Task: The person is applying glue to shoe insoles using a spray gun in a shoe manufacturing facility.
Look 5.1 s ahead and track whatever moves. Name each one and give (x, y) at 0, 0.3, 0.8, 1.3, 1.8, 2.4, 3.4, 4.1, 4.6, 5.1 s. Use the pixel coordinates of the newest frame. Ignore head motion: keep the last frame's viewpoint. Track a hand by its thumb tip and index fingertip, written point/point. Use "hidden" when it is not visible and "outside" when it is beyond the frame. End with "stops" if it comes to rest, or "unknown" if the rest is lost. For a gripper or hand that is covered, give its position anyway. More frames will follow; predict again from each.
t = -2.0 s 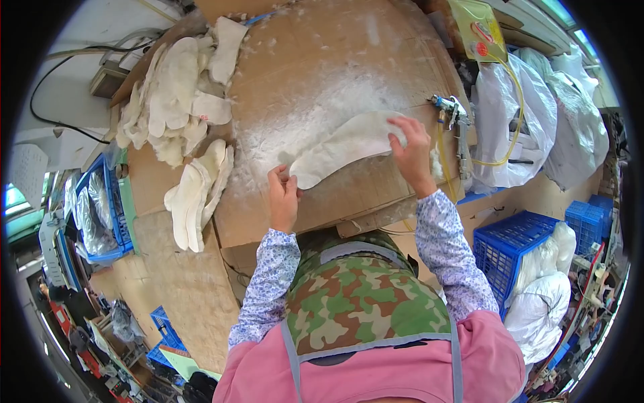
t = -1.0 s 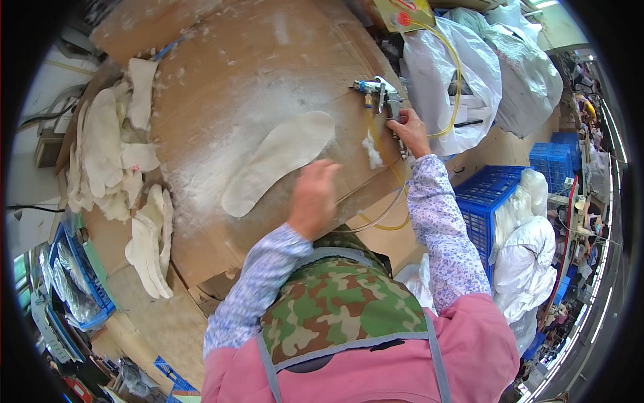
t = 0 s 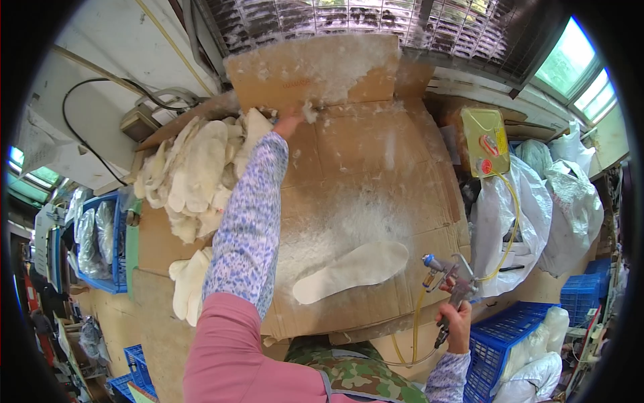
metal spray gun with blue nozzle: (456, 276) (447, 296) (374, 315) (318, 322) (319, 319) (375, 306) (424, 324) (425, 309) (434, 293) (428, 289)
left hand: (303, 113)/(300, 103) (282, 114)/(281, 116) (290, 289)/(287, 278) (298, 286)/(293, 279) (298, 286)/(295, 278) (325, 283)/(331, 266) (436, 311)/(443, 301) (389, 339)/(394, 333) (417, 342)/(423, 345) (418, 337)/(423, 337)
right hand: (443, 307)/(445, 289) (435, 325)/(432, 303) (382, 339)/(376, 325) (339, 342)/(339, 323) (339, 337)/(340, 324) (375, 329)/(377, 316) (408, 328)/(409, 336) (415, 329)/(410, 316) (432, 310)/(419, 298) (426, 305)/(412, 298)

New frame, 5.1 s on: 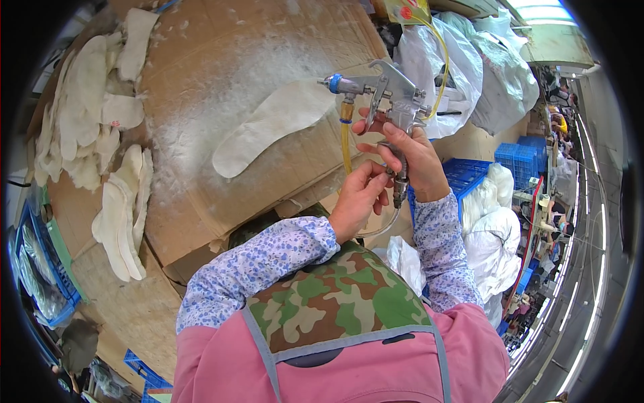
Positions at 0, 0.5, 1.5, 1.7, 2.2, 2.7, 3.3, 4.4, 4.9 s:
white fleece insole: (272, 123) (272, 123) (274, 125) (273, 125) (272, 125) (274, 125) (272, 127) (276, 128) (140, 162)
metal spray gun with blue nozzle: (390, 94) (346, 123) (274, 176) (285, 166) (313, 140) (340, 123) (362, 113) (320, 158) (386, 111)
left hand: (385, 174)/(390, 175) (282, 184)/(278, 172) (226, 172)/(218, 160) (227, 174)/(220, 161) (224, 175)/(217, 160) (223, 177)/(216, 161) (220, 177)/(214, 162) (223, 179)/(217, 165) (94, 232)/(79, 197)
right hand: (389, 123)/(365, 122) (348, 156)/(336, 142) (291, 201)/(287, 181) (298, 192)/(297, 172) (319, 167)/(320, 150) (342, 149)/(346, 136) (359, 138)/(362, 130) (329, 183)/(326, 163) (386, 136)/(377, 121)

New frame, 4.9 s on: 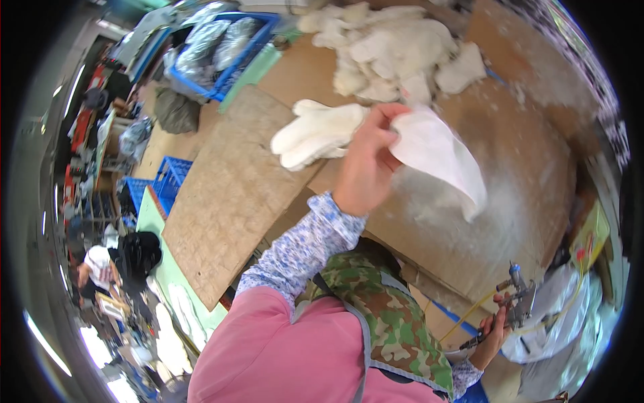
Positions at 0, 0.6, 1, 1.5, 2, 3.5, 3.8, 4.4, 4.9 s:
white fleece insole: (441, 156) (238, 115) stops
metal spray gun with blue nozzle: (519, 296) (474, 248) (454, 233) (459, 251) (473, 284) (494, 321) (492, 320) (440, 258) (433, 255)
white fleece insole: (317, 129) (317, 129) (317, 129) (315, 131) (317, 131) (457, 232) (458, 232) stops
left hand: (391, 136)/(405, 111) (203, 130)/(202, 121) (219, 143)/(212, 139) (344, 139)/(352, 116) (338, 122)/(354, 103) (465, 275)/(489, 266) (469, 286)/(495, 268) (414, 215)/(420, 198) (415, 216)/(420, 202)
right hand: (505, 308)/(508, 295) (460, 264)/(466, 252) (438, 251)/(448, 240) (443, 266)/(451, 254) (457, 294)/(461, 285) (476, 325)/(481, 318) (473, 326)/(481, 319) (427, 276)/(439, 263) (422, 272)/(434, 263)

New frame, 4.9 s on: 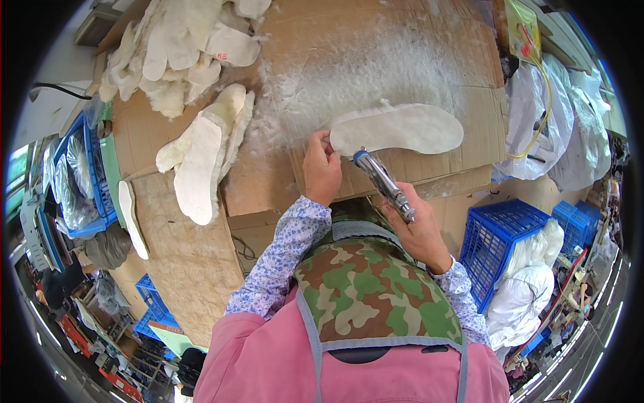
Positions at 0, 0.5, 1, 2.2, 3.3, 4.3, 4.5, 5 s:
metal spray gun with blue nozzle: (383, 182) (400, 177) (425, 170) (472, 173) (462, 191) (411, 155) (396, 163) (393, 169)
white fleece insole: (395, 129) (395, 128) (395, 128) (395, 130) (405, 129) (134, 211) (152, 210) (141, 219)
left hand: (335, 153)/(328, 135) (334, 154)/(327, 137) (333, 156)/(326, 138) (328, 156)/(320, 139) (334, 153)/(328, 136) (147, 256)/(140, 254) (164, 253)/(160, 250) (188, 213)/(179, 203)
right hand: (387, 209)/(391, 190) (401, 202)/(407, 186) (423, 195)/(428, 183) (460, 191)/(465, 187) (451, 213)/(456, 205) (410, 188)/(412, 164) (393, 194)/(395, 171) (386, 200)/(390, 177)

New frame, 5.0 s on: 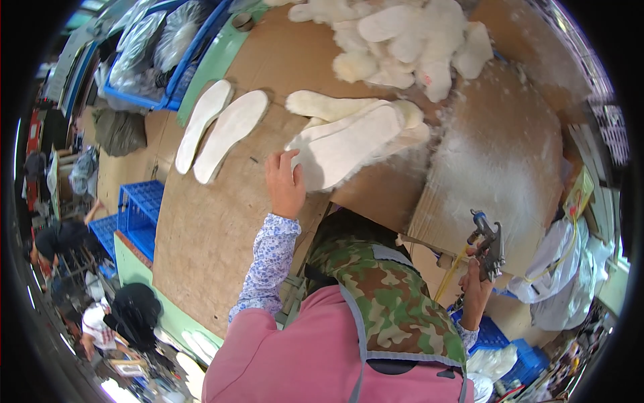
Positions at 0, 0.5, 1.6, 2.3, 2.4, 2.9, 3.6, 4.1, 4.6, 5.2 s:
metal spray gun with blue nozzle: (488, 243) (493, 262) (511, 258) (496, 243) (488, 242) (487, 233) (489, 239) (491, 248) (490, 257) (503, 292)
white fleece insole: (348, 148) (361, 152) (525, 207) outside outside (286, 1) (286, 1) (286, 1) (286, 1) hidden
white fleece insole: hidden hidden hidden (339, 139) (339, 139) (339, 139) (327, 140) (348, 120) (359, 154) (565, 218)
left hand: (294, 167)/(294, 152) (369, 126)/(377, 117) (536, 166)/(542, 149) outside outside (284, 81)/(284, 66) (357, 137)/(367, 119) (358, 126)/(361, 94) (372, 128)/(375, 115) (559, 204)/(560, 190)
right hand: (474, 260)/(481, 246) (480, 276)/(483, 265) (501, 273)/(502, 266) (484, 257)/(487, 248) (478, 257)/(484, 247) (475, 250)/(478, 239) (480, 256)/(481, 246) (480, 263)/(481, 253) (479, 272)/(480, 262) (493, 299)/(494, 292)

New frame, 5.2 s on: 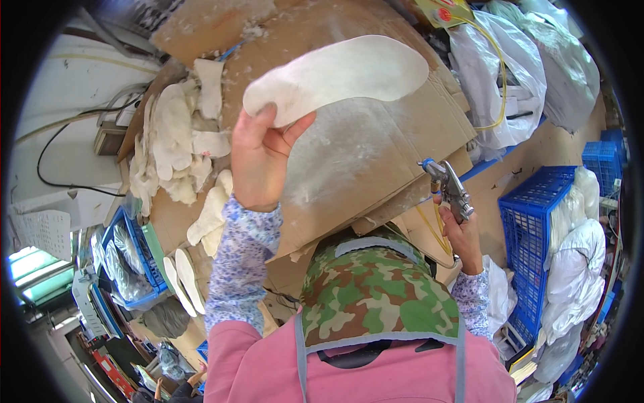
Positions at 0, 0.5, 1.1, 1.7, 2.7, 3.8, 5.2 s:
metal spray gun with blue nozzle: (450, 187) (427, 179) (350, 191) (340, 194) (362, 159) (394, 124) (350, 185)
white fleece insole: (337, 75) (338, 138) stops
left hand: (271, 110)/(275, 89) (298, 191)/(300, 184) (305, 189)/(297, 183) (307, 188)/(299, 181) (307, 190)/(299, 179) (304, 191)/(297, 179) (302, 191)/(293, 182)
right hand: (442, 209)/(439, 199) (426, 205)/(423, 194) (360, 212)/(354, 192) (353, 215)/(349, 197) (369, 182)/(367, 170) (397, 151)/(401, 141) (368, 197)/(362, 185)

